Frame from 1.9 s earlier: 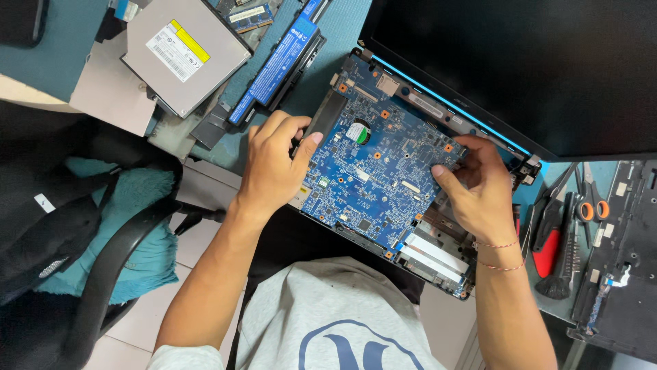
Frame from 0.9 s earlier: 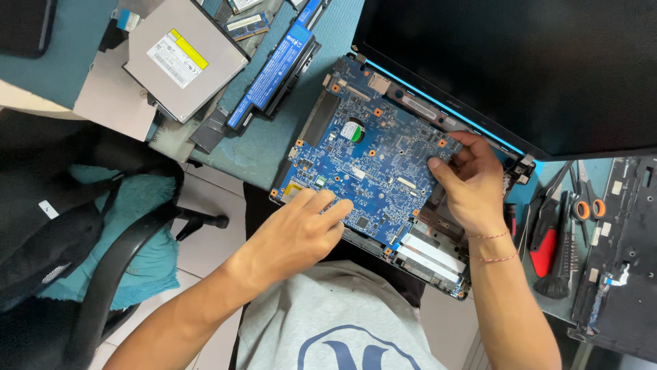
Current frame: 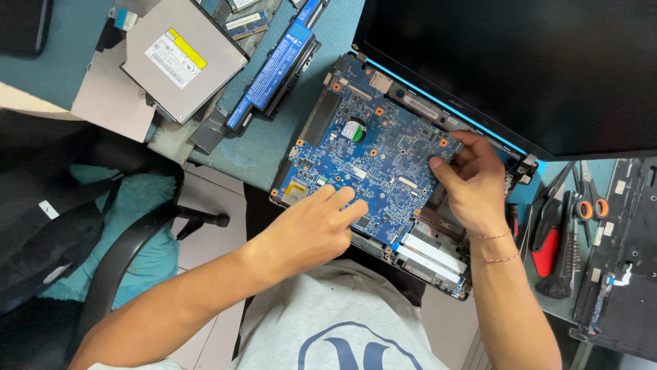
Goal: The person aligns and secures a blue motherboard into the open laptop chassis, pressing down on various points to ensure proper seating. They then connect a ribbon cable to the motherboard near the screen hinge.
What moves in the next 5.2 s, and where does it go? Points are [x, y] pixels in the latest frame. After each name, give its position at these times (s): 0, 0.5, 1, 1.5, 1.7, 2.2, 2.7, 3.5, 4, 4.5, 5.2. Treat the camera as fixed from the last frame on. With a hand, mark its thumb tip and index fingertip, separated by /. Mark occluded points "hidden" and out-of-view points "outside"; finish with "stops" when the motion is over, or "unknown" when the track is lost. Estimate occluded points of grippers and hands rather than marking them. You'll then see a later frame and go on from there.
left hand: [341, 222]/[333, 234] [338, 224]/[336, 230] [339, 223]/[334, 232] [326, 237]/[327, 223] [262, 198]/[261, 176] [278, 199]/[276, 176] [280, 196]/[273, 180] [293, 144]/[297, 131] [310, 122]/[312, 113] [309, 116]/[311, 111] [307, 113]/[309, 110]
right hand: [432, 159]/[448, 135] [431, 159]/[449, 133] [431, 159]/[448, 134] [434, 161]/[449, 136] [443, 160]/[456, 136] [439, 157]/[451, 136] [440, 155]/[450, 136] [425, 158]/[449, 133] [422, 159]/[446, 133] [435, 161]/[467, 135] [442, 159]/[457, 135]

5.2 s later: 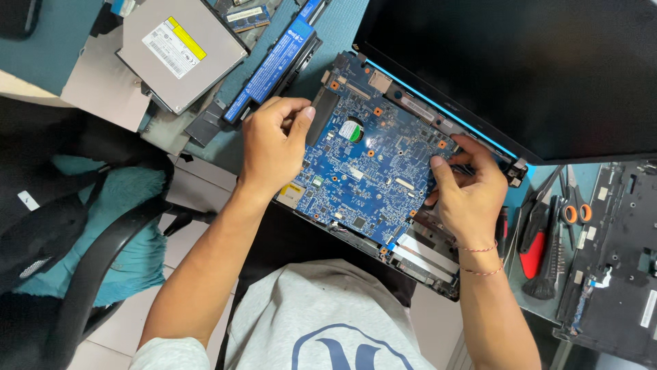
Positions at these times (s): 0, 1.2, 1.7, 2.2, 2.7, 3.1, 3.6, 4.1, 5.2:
left hand: [308, 107]/[310, 105] [309, 109]/[313, 108] [310, 113]/[315, 111] [311, 117]/[313, 115] [310, 115]/[314, 112] [313, 115]/[315, 113] [319, 124]/[313, 114] [330, 113]/[312, 110] [397, 29]/[339, 64]
right hand: [439, 159]/[454, 136] [435, 158]/[449, 139] [434, 161]/[447, 142] [418, 174]/[447, 142] [421, 180]/[452, 143] [421, 179]/[452, 144] [414, 179]/[453, 150] [418, 179]/[454, 145] [423, 183]/[456, 152]

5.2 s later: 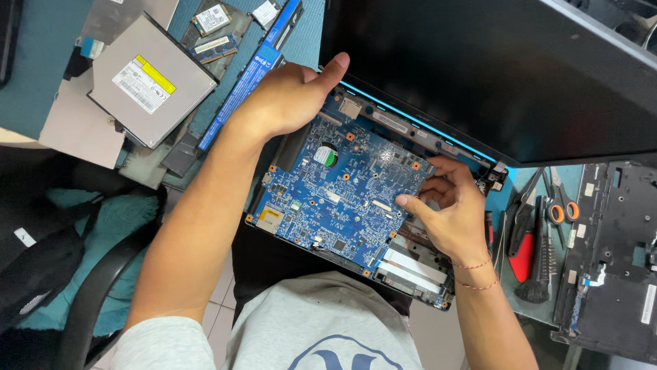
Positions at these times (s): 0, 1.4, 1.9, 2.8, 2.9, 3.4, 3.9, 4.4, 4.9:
left hand: [349, 55]/[296, 93] [317, 111]/[306, 110] [312, 83]/[332, 81] [327, 93]/[339, 87] [322, 106]/[332, 77] [302, 120]/[301, 105] [295, 127]/[297, 113] [250, 185]/[259, 177] [259, 243]/[252, 196]

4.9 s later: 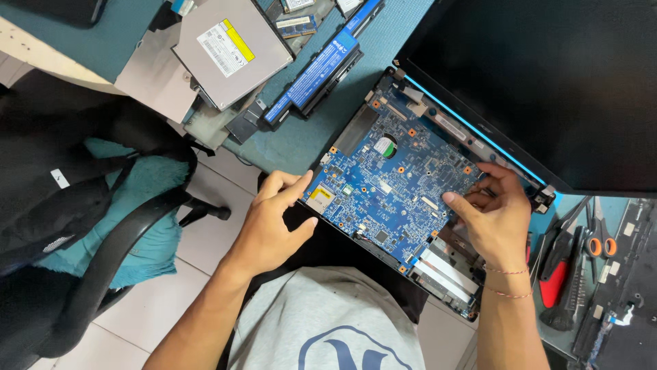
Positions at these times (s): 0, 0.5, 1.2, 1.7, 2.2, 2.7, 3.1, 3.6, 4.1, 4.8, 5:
left hand: [309, 220]/[310, 173] [312, 218]/[312, 174] [312, 214]/[312, 176] [329, 228]/[314, 208] [331, 221]/[326, 219] [331, 222]/[324, 218] [312, 222]/[301, 184] [314, 219]/[308, 185] [314, 218]/[308, 185] [324, 176]/[321, 155] [391, 107]/[376, 78]
right hand: [446, 196]/[480, 165] [450, 190]/[478, 162] [453, 191]/[481, 165] [451, 191]/[478, 162] [450, 190]/[475, 163] [455, 199]/[472, 165] [448, 194]/[466, 152] [459, 199]/[473, 166] [454, 197]/[470, 158] [455, 197]/[469, 160] [459, 201]/[473, 166]

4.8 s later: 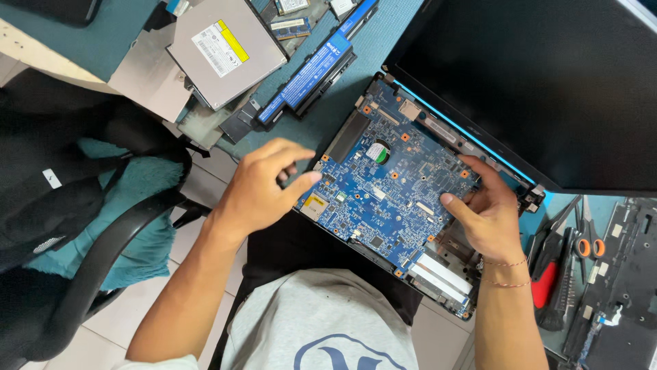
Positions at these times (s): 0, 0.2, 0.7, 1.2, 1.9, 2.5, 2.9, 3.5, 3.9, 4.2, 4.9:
left hand: [316, 174]/[314, 154] [382, 107]/[369, 79] [397, 34]/[422, 67] [397, 100]/[407, 81] [392, 126]/[403, 102] [400, 144]/[402, 107] [405, 137]/[405, 106] [409, 136]/[399, 110] [409, 135]/[398, 109] [409, 136]/[399, 110] [409, 134]/[393, 109]
right hand: [447, 197]/[461, 161] [450, 201]/[464, 167] [449, 200]/[459, 163] [443, 195]/[454, 161] [426, 204]/[451, 163] [432, 225]/[451, 210] [422, 232]/[443, 213] [429, 263]/[437, 246] [427, 263]/[433, 252] [425, 259]/[433, 258] [433, 261]/[438, 262]

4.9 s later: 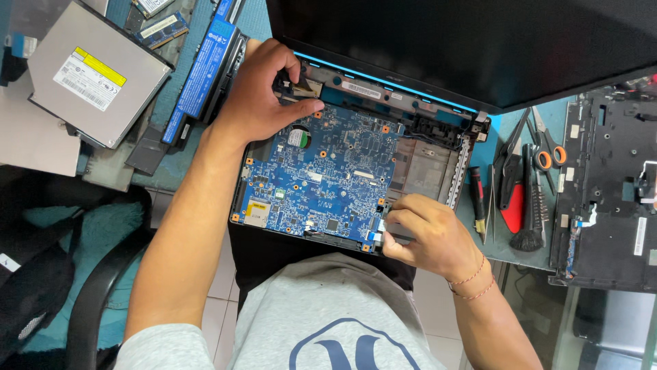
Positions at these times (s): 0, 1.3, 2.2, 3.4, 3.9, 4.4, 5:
left hand: [321, 105]/[294, 84] [308, 112]/[297, 74] [281, 214]/[256, 171] [393, 183]/[392, 158] [394, 182]/[403, 156] stops
right hand: [389, 226]/[392, 226] [381, 165]/[393, 149] [385, 167]/[404, 144] [377, 225]/[390, 222] [378, 226]/[393, 223] stops

